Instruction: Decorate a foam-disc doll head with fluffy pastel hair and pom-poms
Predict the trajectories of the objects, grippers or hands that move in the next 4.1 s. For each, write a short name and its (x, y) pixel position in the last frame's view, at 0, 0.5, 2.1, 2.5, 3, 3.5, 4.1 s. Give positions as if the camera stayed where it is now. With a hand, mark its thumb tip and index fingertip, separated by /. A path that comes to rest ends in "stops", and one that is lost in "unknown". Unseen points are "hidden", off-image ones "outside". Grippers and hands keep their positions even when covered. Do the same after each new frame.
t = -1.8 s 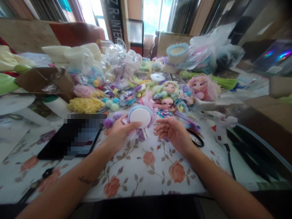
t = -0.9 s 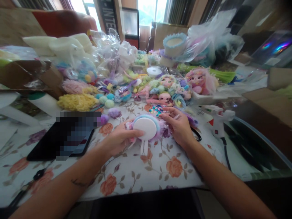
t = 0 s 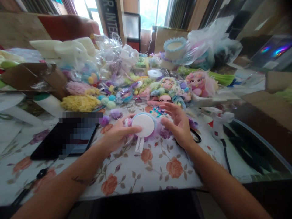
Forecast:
white foam-disc doll head with pastel hair: (144, 125) (147, 131) (139, 118) (136, 115) (137, 117) stops
white hot glue gun with red trigger: (219, 119) (219, 119) (218, 119) (229, 126) (167, 137) (160, 139) (158, 138)
left hand: (144, 128)/(142, 116) (148, 133)/(148, 123) (139, 124)/(135, 109) (136, 122)/(129, 107) (140, 123)/(137, 113) (139, 126)/(132, 111) (138, 126)/(133, 111)
right hand: (162, 117)/(166, 104) (149, 134)/(150, 115) (210, 126)/(217, 130) (207, 130)/(206, 132) (155, 148)/(153, 144) (154, 146)/(150, 154) (151, 147)/(148, 154)

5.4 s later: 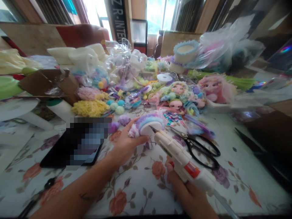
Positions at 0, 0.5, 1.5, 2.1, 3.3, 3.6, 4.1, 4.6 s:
white foam-disc doll head with pastel hair: (149, 127) (149, 127) (148, 125) (148, 124) (151, 133) (159, 164) (157, 177) (160, 169)
white hot glue gun with red trigger: (182, 158) (181, 157) (179, 157) (174, 156) (247, 140) stops
fluffy purple pom-pom: (123, 120) (123, 120) (123, 120) (123, 120) (123, 120) (123, 120) (122, 121) (144, 126)
left hand: (151, 136)/(143, 117) (151, 135)/(142, 117) (150, 133)/(141, 115) (149, 132)/(141, 115) (153, 140)/(151, 131) (152, 173)/(162, 148) (149, 188)/(167, 159) (151, 181)/(165, 151)
right hand: (167, 165)/(164, 167) (167, 164)/(165, 174) (167, 166)/(165, 166) (165, 164)/(164, 171) unknown

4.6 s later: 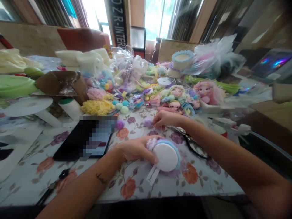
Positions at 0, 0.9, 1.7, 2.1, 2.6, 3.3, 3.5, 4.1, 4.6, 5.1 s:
white foam-disc doll head with pastel hair: (165, 156) (164, 146) (160, 141) (159, 142) (158, 142) (159, 141) (158, 141) (158, 141) (157, 139) (153, 126)
fluffy purple pom-pom: (147, 123) (174, 107) (170, 120) (167, 122) (166, 122) (167, 122) (166, 122) (166, 123) (163, 121) (157, 138)
left hand: (158, 165)/(168, 143) (163, 147)/(167, 137) (160, 142)/(159, 129) (157, 131)/(160, 129) (159, 127)/(162, 131) (161, 133)/(160, 129) (161, 133)/(158, 129) (162, 134)/(158, 129) (161, 134)/(159, 128) (154, 132)/(155, 120)
right hand: (154, 126)/(152, 127) (172, 112)/(172, 115) (164, 128)/(162, 128) (162, 130)/(158, 129) (161, 130)/(158, 130) (161, 130)/(158, 130) (161, 130)/(158, 130) (160, 132)/(157, 130) (160, 134)/(161, 132) (162, 133)/(162, 130)

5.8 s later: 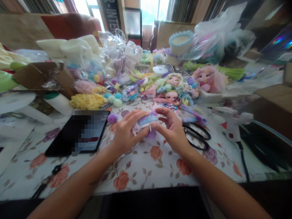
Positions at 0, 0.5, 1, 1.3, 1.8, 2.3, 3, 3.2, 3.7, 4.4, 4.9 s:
fluffy purple pom-pom: (151, 134) (150, 134) (153, 135) (152, 135) (153, 137) (155, 139) stops
right hand: (152, 122)/(157, 110) (151, 122)/(155, 113) (150, 125)/(153, 115) (149, 126)/(154, 113) (152, 124)/(153, 119) (151, 128)/(154, 113) (152, 126)/(152, 120) stops

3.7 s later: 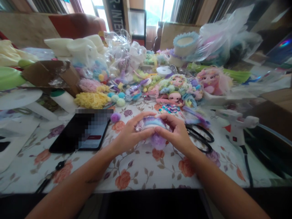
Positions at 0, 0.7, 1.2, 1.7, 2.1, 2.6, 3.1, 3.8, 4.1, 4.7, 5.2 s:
fluffy purple pom-pom: (158, 141) (158, 142) (159, 141) (160, 140) (159, 139) (157, 140) (152, 139) (151, 139) (149, 140) stops
left hand: (156, 128)/(156, 115) (156, 128)/(156, 114) (157, 128)/(156, 115) (158, 129)/(155, 114) (154, 123)/(155, 115) (153, 128)/(153, 115) (150, 123)/(152, 116) (148, 124)/(148, 110) (148, 123)/(148, 110) stops
right hand: (155, 127)/(156, 122) (154, 127)/(157, 123) (155, 127)/(157, 123) (155, 124)/(156, 122) (155, 124)/(156, 122) (154, 126)/(155, 122) (151, 126)/(152, 125) (152, 130)/(153, 121) (152, 133)/(154, 122) stops

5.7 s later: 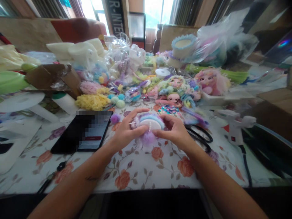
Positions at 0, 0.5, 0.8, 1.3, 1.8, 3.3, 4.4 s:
white foam-disc doll head with pastel hair: (150, 123) (150, 123) (149, 124) (148, 123) (146, 123) (149, 127) (150, 130)
fluffy purple pom-pom: (148, 139) (148, 140) (148, 140) (145, 135) (142, 138) (132, 119) (135, 119)
left hand: (149, 125)/(149, 112) (149, 125)/(149, 111) (150, 127)/(149, 112) (148, 122)/(146, 113) (148, 124)/(148, 114) (148, 122)/(147, 115) (151, 127)/(154, 124)
right hand: (151, 131)/(153, 121) (151, 131)/(153, 122) (151, 131)/(153, 122) (153, 129)/(150, 120) (149, 132)/(142, 129) (151, 128)/(152, 118) (150, 127)/(152, 123)

